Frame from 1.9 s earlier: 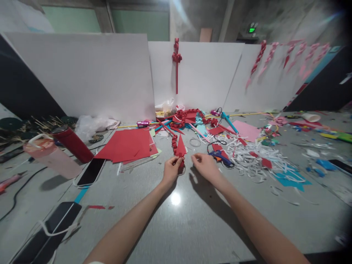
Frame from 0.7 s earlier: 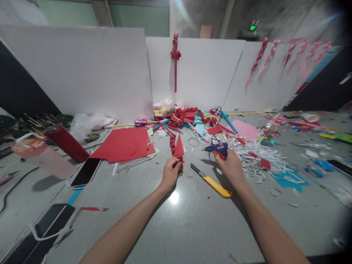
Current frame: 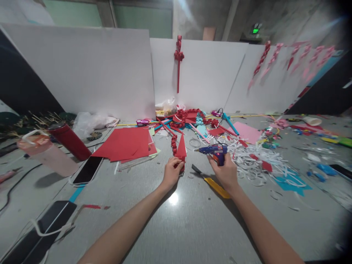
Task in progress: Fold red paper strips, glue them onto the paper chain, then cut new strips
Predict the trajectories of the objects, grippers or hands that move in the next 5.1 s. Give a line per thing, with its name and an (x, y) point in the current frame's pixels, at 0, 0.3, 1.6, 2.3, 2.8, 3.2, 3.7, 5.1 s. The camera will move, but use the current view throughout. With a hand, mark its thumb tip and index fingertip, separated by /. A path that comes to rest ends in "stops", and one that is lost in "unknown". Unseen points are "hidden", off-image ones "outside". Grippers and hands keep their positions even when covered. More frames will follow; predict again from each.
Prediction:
blue hot glue gun: (215, 150) (204, 155) (202, 155) (208, 153) (205, 158) (205, 158) (208, 157) (218, 169)
red paper triangle: (181, 147) (181, 147) (181, 147) (181, 147) (181, 147) (181, 147) (181, 147) (188, 157)
left hand: (183, 162)/(185, 165) (183, 161)/(185, 163) (183, 161)/(185, 164) (183, 165)/(187, 163) (184, 167)/(189, 164) (183, 167)/(189, 165) (183, 166)/(188, 164) (188, 170)/(191, 170)
right hand: (210, 158)/(217, 156) (204, 162)/(205, 158) (205, 163)/(205, 157) (206, 162)/(212, 165) (208, 165)/(209, 166) (208, 165)/(209, 167) (211, 163)/(212, 164) (188, 162)/(188, 157)

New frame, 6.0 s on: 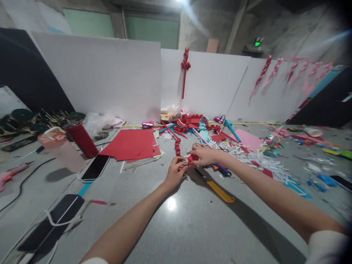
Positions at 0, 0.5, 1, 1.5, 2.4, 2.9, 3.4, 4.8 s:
red paper triangle: (194, 158) (194, 158) (194, 158) (194, 158) (194, 165) (194, 165) stops
right hand: (192, 163)/(187, 155) (192, 164)/(187, 154) (193, 164)/(189, 155) (192, 164)/(188, 155) (198, 168)/(188, 158) (198, 169)/(188, 159) (199, 170)/(189, 161) (190, 166)/(195, 167)

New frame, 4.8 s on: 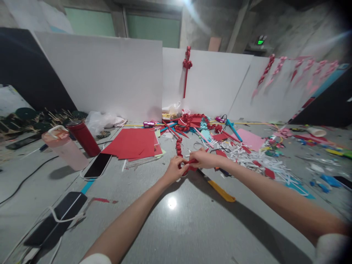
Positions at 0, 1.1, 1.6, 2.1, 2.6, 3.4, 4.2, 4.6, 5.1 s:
red paper triangle: (192, 164) (193, 157) (193, 157) (193, 160) stops
left hand: (188, 164)/(188, 165) (185, 162)/(187, 165) (189, 165)/(187, 165) (181, 160)/(181, 161) (111, 158)/(103, 152) unknown
right hand: (192, 165)/(196, 166) (192, 163)/(192, 167) (191, 165)/(191, 169) (191, 167)/(187, 166) (194, 166)/(190, 165) stops

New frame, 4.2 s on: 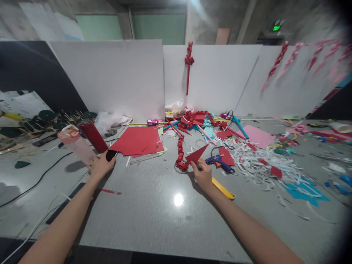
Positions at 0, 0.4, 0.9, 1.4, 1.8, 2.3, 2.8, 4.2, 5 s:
red paper triangle: (196, 155) (196, 156) (195, 156) (195, 155) (195, 155) (196, 155) (195, 154) (185, 158) (186, 156)
left hand: (115, 156)/(106, 153) (115, 156)/(103, 156) (116, 160)/(100, 155) (115, 161)/(100, 157) (115, 161)/(100, 156) (119, 144)/(119, 148) (179, 160)/(180, 159) (182, 165)/(184, 165) (173, 160)/(175, 164)

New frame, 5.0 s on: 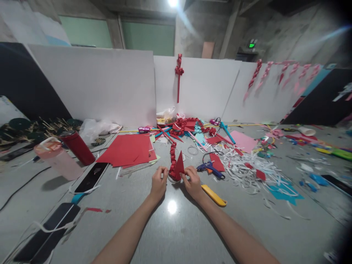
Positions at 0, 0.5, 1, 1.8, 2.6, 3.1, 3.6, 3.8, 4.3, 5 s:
red paper triangle: (179, 165) (182, 162) (179, 165) (173, 167) (163, 161) (163, 164) (164, 165) (167, 162) (167, 160) (163, 165)
left hand: (166, 170)/(168, 174) (167, 170)/(168, 176) (175, 174)/(175, 171) (174, 173)/(174, 175) (171, 169)/(170, 170) (172, 171)/(169, 170) (172, 171)/(172, 169) (173, 171)/(173, 170) (174, 171)/(174, 168) (171, 169)/(170, 169)
right hand: (182, 173)/(182, 175) (184, 171)/(183, 174) (181, 174)/(181, 177) (181, 175)/(179, 175) (182, 174)/(183, 179) (179, 177)/(177, 176) (176, 178)/(179, 169) stops

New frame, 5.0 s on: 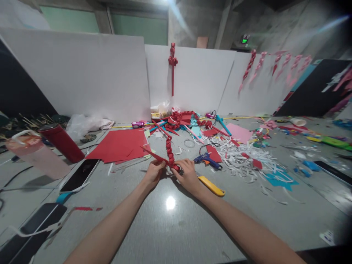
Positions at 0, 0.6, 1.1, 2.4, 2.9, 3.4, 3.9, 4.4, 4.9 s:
blue hot glue gun: (207, 159) (207, 159) (207, 159) (205, 158) (205, 158) (199, 154) (193, 159) stops
red paper triangle: (158, 158) (155, 156) (157, 157) (157, 157) (158, 157) (157, 157) (156, 160) (157, 163) (158, 167)
right hand: (172, 170)/(172, 165) (173, 170)/(170, 164) (170, 172)/(171, 166) (205, 161)/(212, 159) (208, 164)/(210, 164) (198, 161)/(203, 158) (194, 166)/(196, 167) stops

